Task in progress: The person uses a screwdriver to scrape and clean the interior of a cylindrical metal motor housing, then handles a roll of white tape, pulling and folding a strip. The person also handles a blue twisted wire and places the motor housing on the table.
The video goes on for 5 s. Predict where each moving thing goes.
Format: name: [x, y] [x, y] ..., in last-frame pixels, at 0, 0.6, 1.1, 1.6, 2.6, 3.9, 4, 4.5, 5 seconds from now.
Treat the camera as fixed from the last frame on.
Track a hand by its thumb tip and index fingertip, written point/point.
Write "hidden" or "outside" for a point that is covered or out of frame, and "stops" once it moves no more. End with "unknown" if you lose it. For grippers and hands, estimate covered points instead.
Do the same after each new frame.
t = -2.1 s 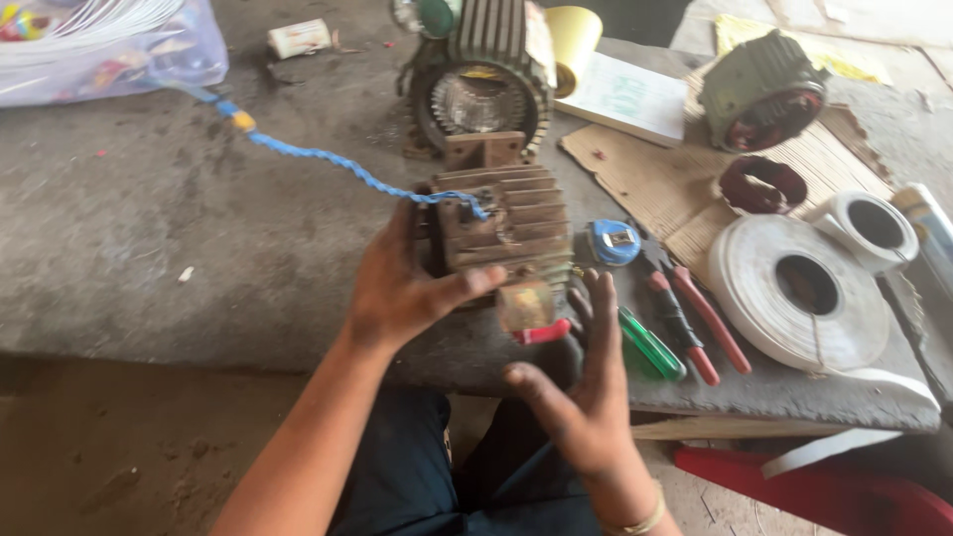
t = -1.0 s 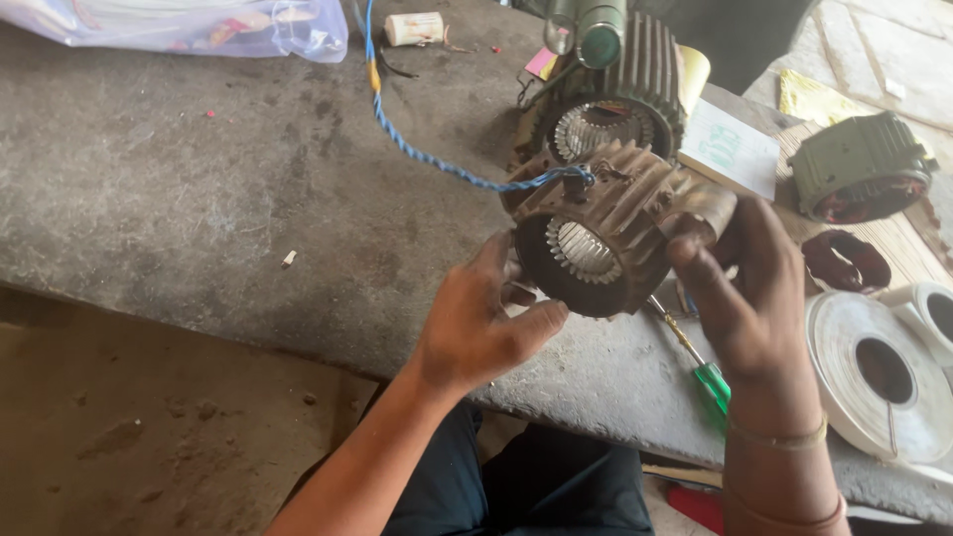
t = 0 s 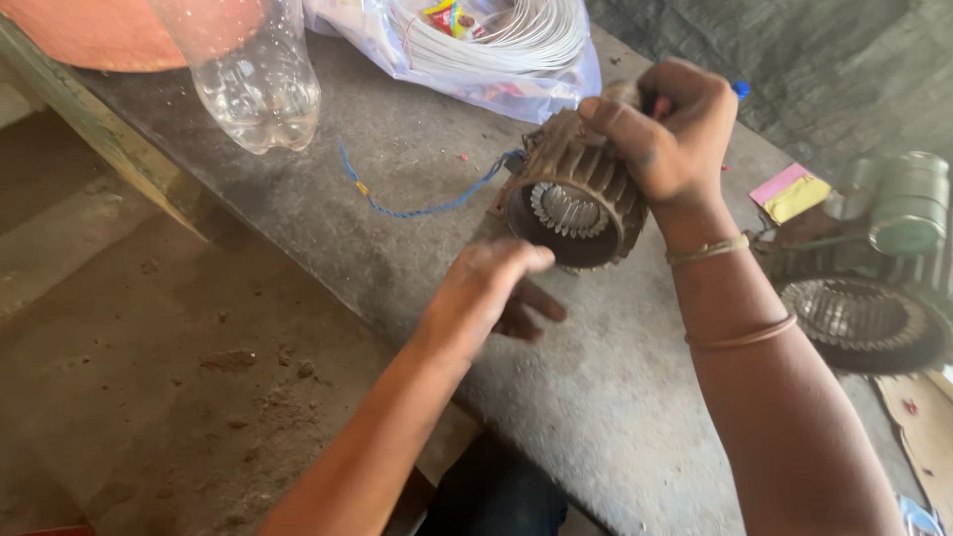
brown finned motor housing with blue wire: [578, 191] [550, 223] stops
small white tape roll: outside outside outside outside outside outside outside [757, 514] [732, 502]
tiny white paper scrap: hidden hidden [554, 364] [548, 362] [540, 358] [606, 399] stops
left hand: [541, 259]/[553, 271] [473, 330]/[475, 323] [550, 374]/[553, 351] [597, 404]/[605, 394] [537, 353]/[538, 353] [703, 535]/[707, 476] outside/[695, 493] outside outside
right hand: [602, 106]/[643, 124] [663, 225]/[713, 191] outside outside outside outside outside outside outside

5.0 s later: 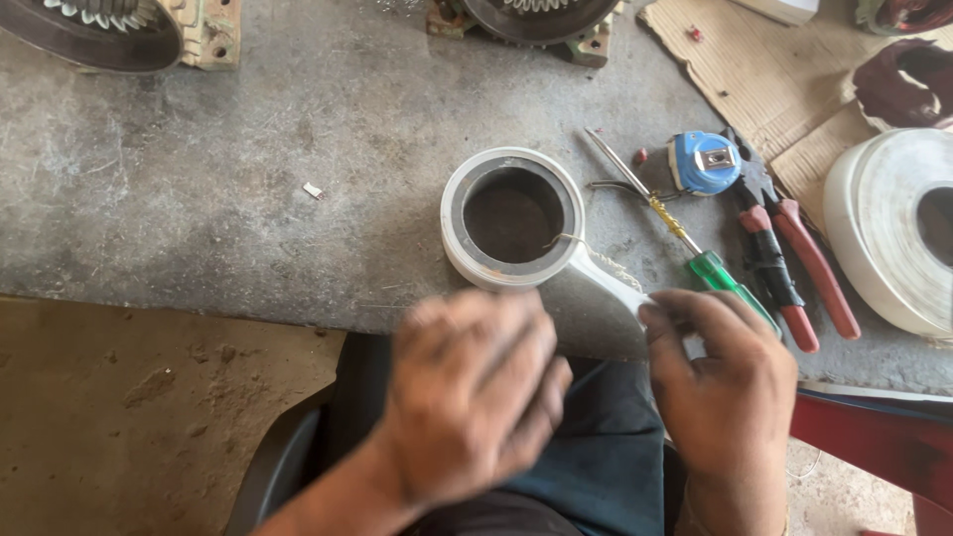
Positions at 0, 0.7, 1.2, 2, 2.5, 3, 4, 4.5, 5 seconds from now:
small white tape roll: [512, 217] [512, 233] [508, 235] [504, 233] [510, 218] [519, 259] [504, 296] [539, 366] outside
left hand: [564, 370]/[549, 324] [550, 304]/[541, 275] [552, 304]/[543, 272] [566, 301]/[537, 293] [503, 301]/[552, 246] [548, 343]/[566, 301] [535, 405]/[543, 357] [567, 448]/[594, 368] outside
right hand: [647, 312]/[661, 298] [573, 383]/[583, 365] [587, 380]/[608, 337] [558, 421]/[571, 391] [594, 301]/[611, 266] [634, 350]/[588, 388] [628, 379]/[616, 360] [682, 300]/[659, 282] outside

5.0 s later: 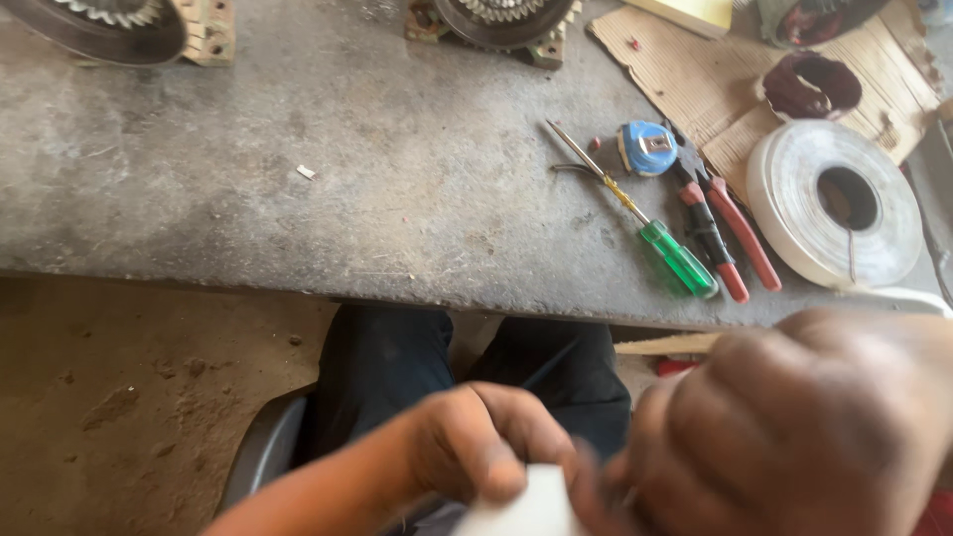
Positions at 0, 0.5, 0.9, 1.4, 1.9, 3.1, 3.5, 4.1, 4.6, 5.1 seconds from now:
small white tape roll: [521, 509] [535, 326] [548, 282] [553, 289] [512, 277] [529, 341] [533, 418] [507, 418] [571, 478] [565, 450]
left hand: [507, 465]/[566, 503] [530, 362]/[545, 287] [548, 345]/[553, 244] [560, 348]/[557, 258] [525, 348]/[544, 300] [500, 401]/[546, 373] [500, 406]/[522, 392] [464, 375]/[477, 373] [515, 413]/[532, 403] [506, 428]/[526, 413]
right hand: [599, 417]/[592, 398] [676, 298]/[672, 239] [560, 371]/[585, 296] [549, 362]/[571, 319] [677, 316]/[613, 377] [552, 398]/[491, 436] [608, 428]/[531, 447] unknown

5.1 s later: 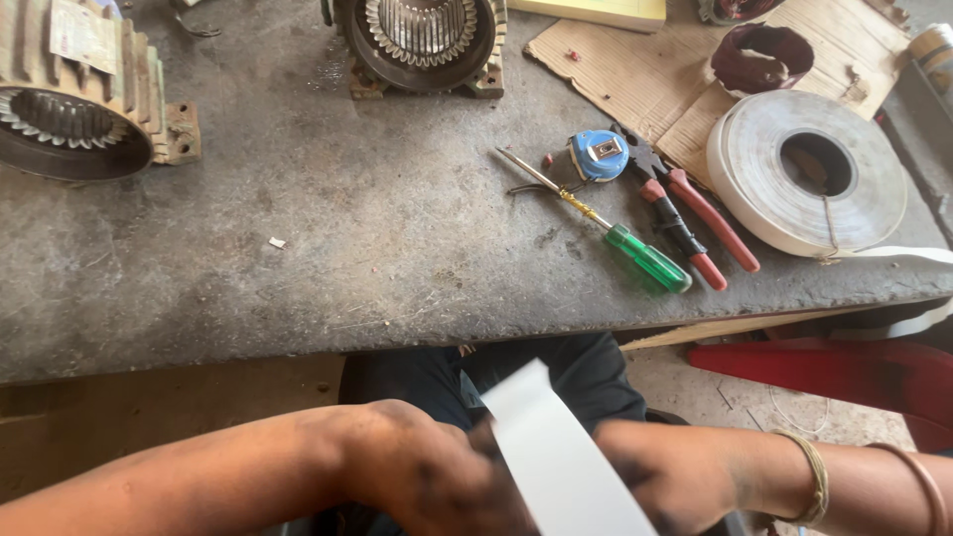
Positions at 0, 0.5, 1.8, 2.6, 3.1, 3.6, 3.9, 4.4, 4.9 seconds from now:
small white tape roll: [566, 469] [476, 267] [683, 49] stops
large white tape roll: [807, 171] [807, 171] [811, 159] [537, 87] [404, 189] [450, 242] [499, 193] [477, 179] [427, 242]
left hand: [497, 457]/[512, 440] [513, 340]/[520, 282] [605, 185]/[629, 121] [206, 366]/[180, 333] [245, 377]/[227, 342] [282, 347]/[269, 311] [311, 301]/[278, 212] [370, 225]/[333, 173] [266, 255]/[234, 219]
right hand: [601, 522]/[555, 502] [591, 295]/[576, 282] [792, 229]/[819, 150] [545, 283]/[532, 175] [439, 340]/[402, 282] [493, 352]/[477, 269] [572, 194]/[564, 141] [587, 114]/[538, 118] [530, 214]/[536, 163]

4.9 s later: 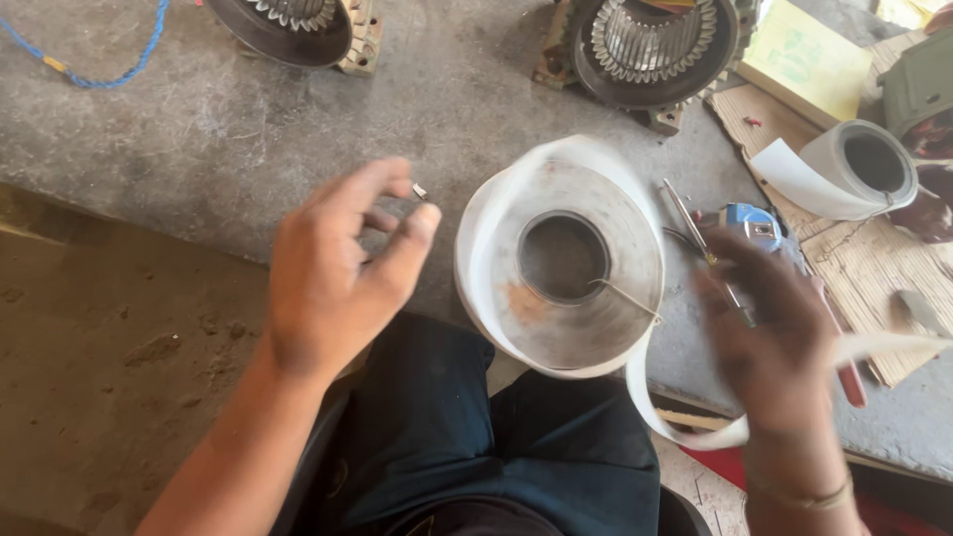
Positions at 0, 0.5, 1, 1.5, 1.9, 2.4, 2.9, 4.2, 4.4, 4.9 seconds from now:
large white tape roll: [563, 259] [560, 262] [559, 260] [553, 259] [559, 258] [556, 260] [554, 259] [554, 265] [553, 265] [544, 266]
left hand: [433, 217]/[406, 166] [464, 216]/[442, 233] [457, 206]/[444, 215] [466, 309]/[479, 259] [472, 354]/[487, 324] [512, 366]/[488, 308] [601, 371]/[608, 298] [605, 382]/[603, 300] [602, 395]/[599, 305] [451, 425]/[455, 417]
right hand: [690, 279]/[714, 232] [621, 215]/[629, 182] [574, 171]/[553, 154] [561, 272]/[550, 222] [563, 393]/[554, 360] [605, 397]/[631, 380] [615, 430]/[627, 431] outside outside outside/[411, 521]

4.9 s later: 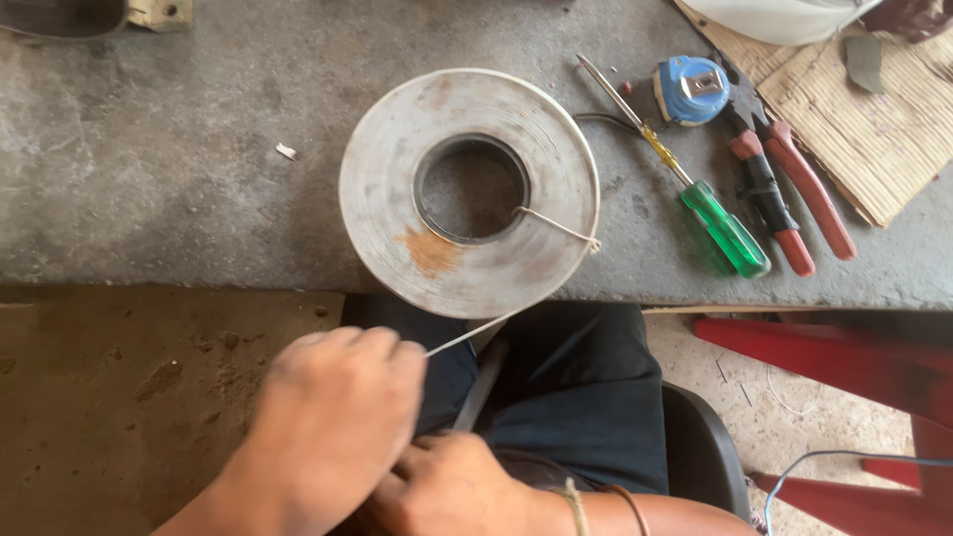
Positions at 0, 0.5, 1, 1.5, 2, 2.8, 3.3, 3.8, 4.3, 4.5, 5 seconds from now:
large white tape roll: [471, 191] [469, 186] [472, 187] [472, 186] [488, 204] [492, 218] [491, 234] [467, 168] [472, 103] [473, 108] [471, 121]
left hand: [401, 389]/[401, 380] [172, 255]/[187, 236] [209, 128]/[234, 107] [161, 196]/[197, 185] [283, 73]/[299, 96] [512, 102]/[566, 89] [501, 186]/[568, 114] [499, 127]/[582, 120] [547, 233]/[525, 134] [563, 255]/[519, 138] [517, 242]/[468, 218]
right hand: [387, 508]/[392, 489] [391, 347]/[414, 238] [399, 339]/[449, 208] [420, 311]/[435, 195] [467, 339]/[457, 249] [485, 352]/[468, 283] [581, 266]/[555, 218] [608, 201]/[595, 173] [616, 231]/[581, 209] [598, 224]/[581, 210] [545, 241]/[545, 233]

